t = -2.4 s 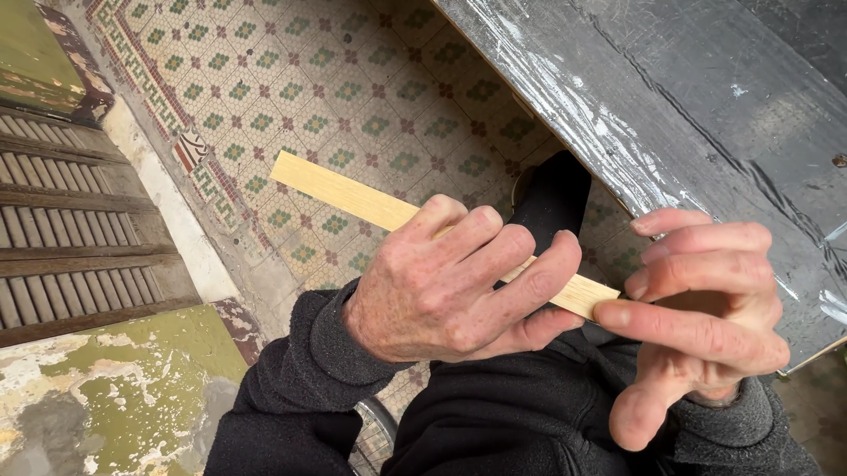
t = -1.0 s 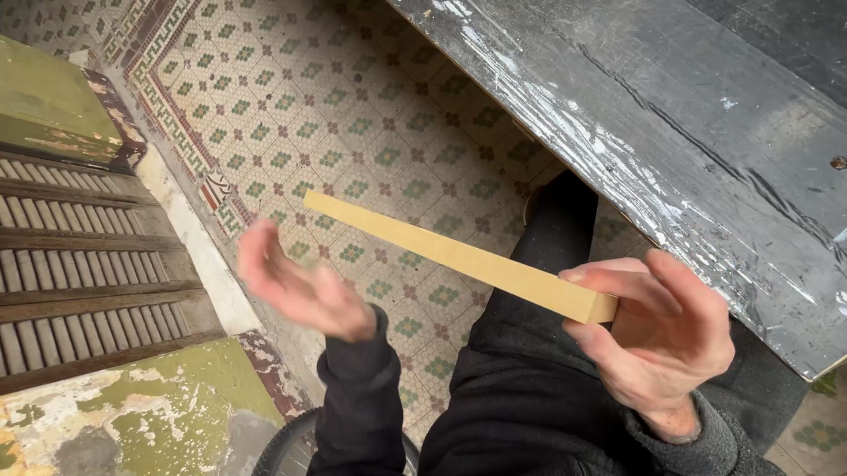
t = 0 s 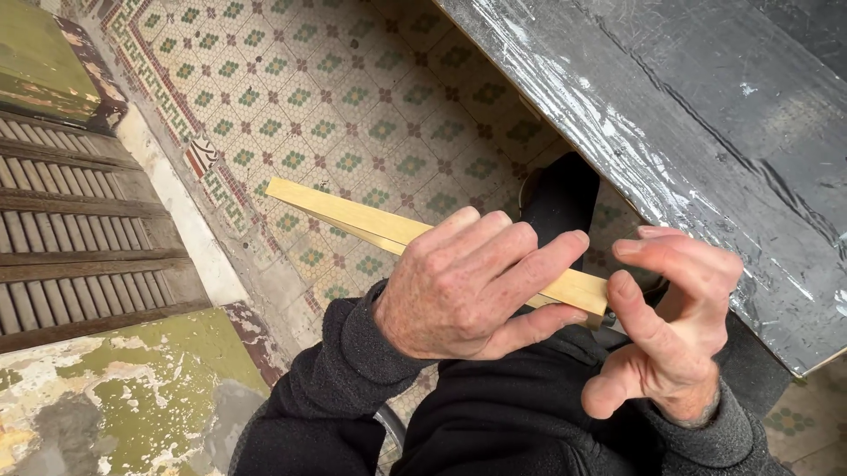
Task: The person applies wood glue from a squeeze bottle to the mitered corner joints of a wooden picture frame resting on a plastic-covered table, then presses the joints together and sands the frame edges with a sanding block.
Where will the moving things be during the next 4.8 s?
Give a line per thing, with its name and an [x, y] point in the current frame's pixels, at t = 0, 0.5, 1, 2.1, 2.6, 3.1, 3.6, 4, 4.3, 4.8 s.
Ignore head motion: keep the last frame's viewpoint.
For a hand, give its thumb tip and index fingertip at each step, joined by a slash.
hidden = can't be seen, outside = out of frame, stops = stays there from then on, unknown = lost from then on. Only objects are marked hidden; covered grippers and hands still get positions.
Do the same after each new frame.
light wooden picture frame: [437, 247] [449, 249] [455, 243] [450, 251] [459, 250] [462, 254] [463, 257] [435, 248] [436, 245] [456, 248]
left hand: [580, 316]/[578, 232] [580, 327]/[587, 249] [584, 328]/[594, 253] [585, 327]/[594, 255] [581, 328]/[596, 253] [580, 336]/[592, 257] [578, 334]/[586, 257] [587, 295]/[574, 231] [579, 290]/[570, 228] [294, 214]/[331, 178]
right hand: [582, 421]/[607, 277] [673, 454]/[615, 269] [647, 475]/[619, 319] outside/[612, 300] outside/[688, 315] outside/[626, 299] outside/[661, 284] [601, 464]/[715, 274] [629, 468]/[791, 321] [571, 334]/[771, 249]

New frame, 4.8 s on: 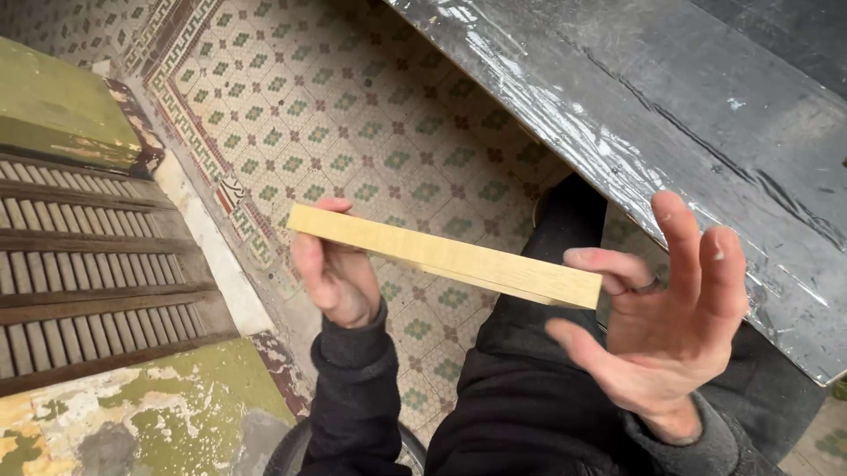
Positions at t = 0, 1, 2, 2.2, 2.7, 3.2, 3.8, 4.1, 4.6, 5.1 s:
light wooden picture frame: [445, 259] [445, 261] [452, 255] [458, 258] [462, 256] [466, 259] stops
left hand: [301, 242]/[333, 207] [562, 297]/[544, 216] [560, 296]/[547, 218] [566, 299]/[558, 228] [568, 301]/[562, 227] [568, 306]/[565, 233] [572, 313]/[569, 237] [576, 310]/[566, 234] [574, 308]/[564, 232] [575, 313]/[569, 238]
right hand: [559, 331]/[724, 232] [566, 419]/[706, 314] outside/[657, 275] [715, 472]/[612, 277] outside/[643, 339] [622, 459]/[614, 291] outside/[618, 298] outside/[636, 348] outside/[611, 320] outside/[608, 302]

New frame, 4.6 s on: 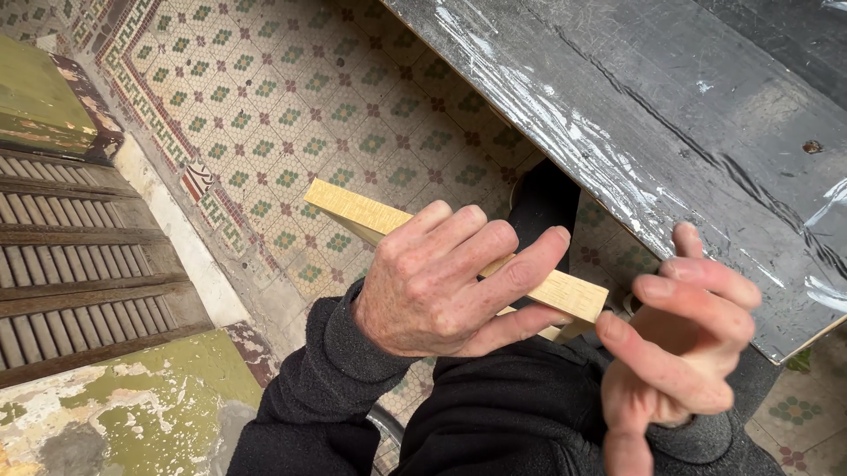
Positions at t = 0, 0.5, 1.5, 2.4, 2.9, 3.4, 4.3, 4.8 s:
light wooden picture frame: [454, 257] [453, 259] [459, 268] [464, 266] [488, 139] [656, 154] [751, 162] [751, 162]
left hand: [564, 310]/[559, 230] [564, 316]/[563, 237] [571, 324]/[570, 245] [543, 282]/[541, 208] outside outside [638, 295]/[680, 161] [460, 284]/[585, 155]
right hand: outside/[601, 323] outside/[600, 305] outside/[610, 304] outside/[657, 378] [586, 317]/[588, 263] [734, 445]/[700, 344] [632, 444]/[668, 262] outside/[599, 302]

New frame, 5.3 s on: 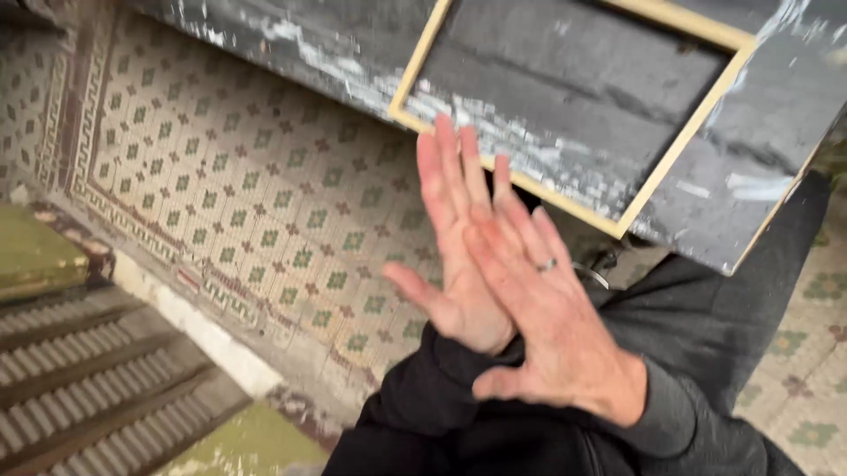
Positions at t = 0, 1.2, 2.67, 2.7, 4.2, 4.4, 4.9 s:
light wooden picture frame: [569, 95] [561, 108] [577, 86] [575, 91] [574, 135] [567, 119] [570, 96]
yellow sanding block: hidden outside [726, 181] [710, 175] [694, 213] [672, 210] [656, 228]
left hand: [367, 277]/[418, 141] [568, 231]/[590, 216] [619, 232]/[611, 195] [618, 234]/[610, 197] [607, 266]/[607, 233] [607, 259]/[607, 224] [609, 246]/[610, 212]
right hand: [469, 404]/[478, 241] outside [681, 237]/[697, 181] [675, 236]/[691, 181] [668, 262]/[675, 208] [678, 250]/[683, 197] [672, 269]/[685, 218]

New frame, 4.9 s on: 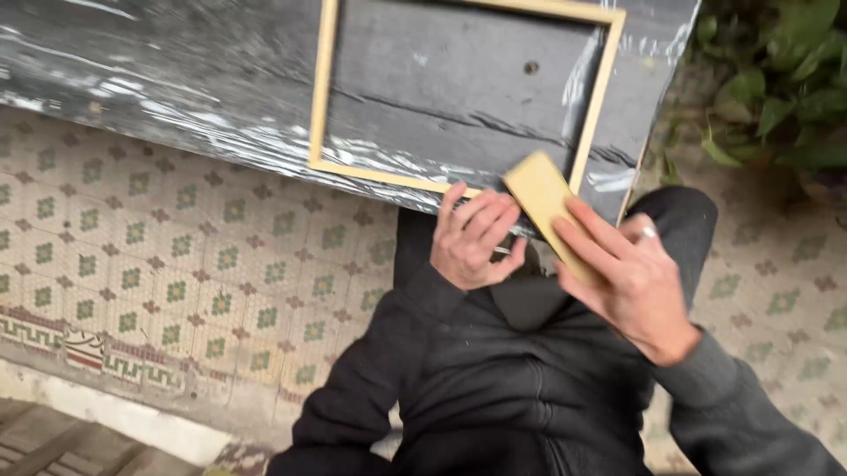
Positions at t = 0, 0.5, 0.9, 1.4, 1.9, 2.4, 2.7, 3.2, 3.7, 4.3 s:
light wooden picture frame: [461, 95] [449, 98] [459, 114] [459, 112] [453, 110] [447, 108] [447, 109] [447, 106] [451, 108] [452, 99]
yellow sanding block: [560, 221] [546, 218] [592, 210] [584, 221] [561, 224] [539, 225] [551, 232] [537, 215] [544, 190] [545, 196]
left hand: [523, 238]/[519, 209] [513, 245]/[507, 215] [515, 244]/[510, 215] [517, 243]/[511, 214] [513, 242]/[507, 213] [513, 242]/[505, 215] [510, 241]/[504, 214] [513, 240]/[506, 211] [511, 243]/[504, 214] [511, 239]/[501, 219]
right hand: [579, 256]/[582, 211] [567, 263]/[569, 222] [563, 250]/[569, 204] [562, 246]/[572, 205] [560, 246]/[570, 208] [559, 252]/[566, 213] [562, 250]/[566, 211] [562, 252]/[565, 212] [554, 243]/[555, 203] [563, 243]/[566, 206]

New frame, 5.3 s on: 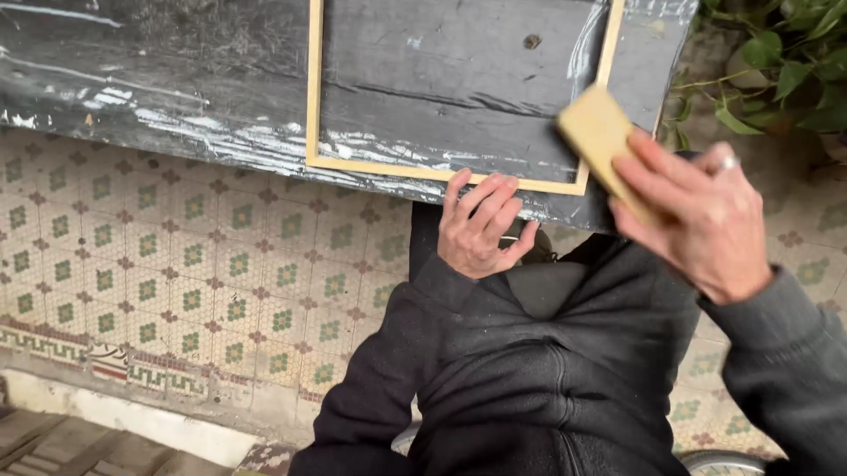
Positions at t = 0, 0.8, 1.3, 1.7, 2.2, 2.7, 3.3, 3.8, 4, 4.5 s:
yellow sanding block: [619, 164] [608, 188] [576, 189] [616, 165] [591, 201] [568, 187] [565, 200] [569, 173] [602, 157] [622, 179]

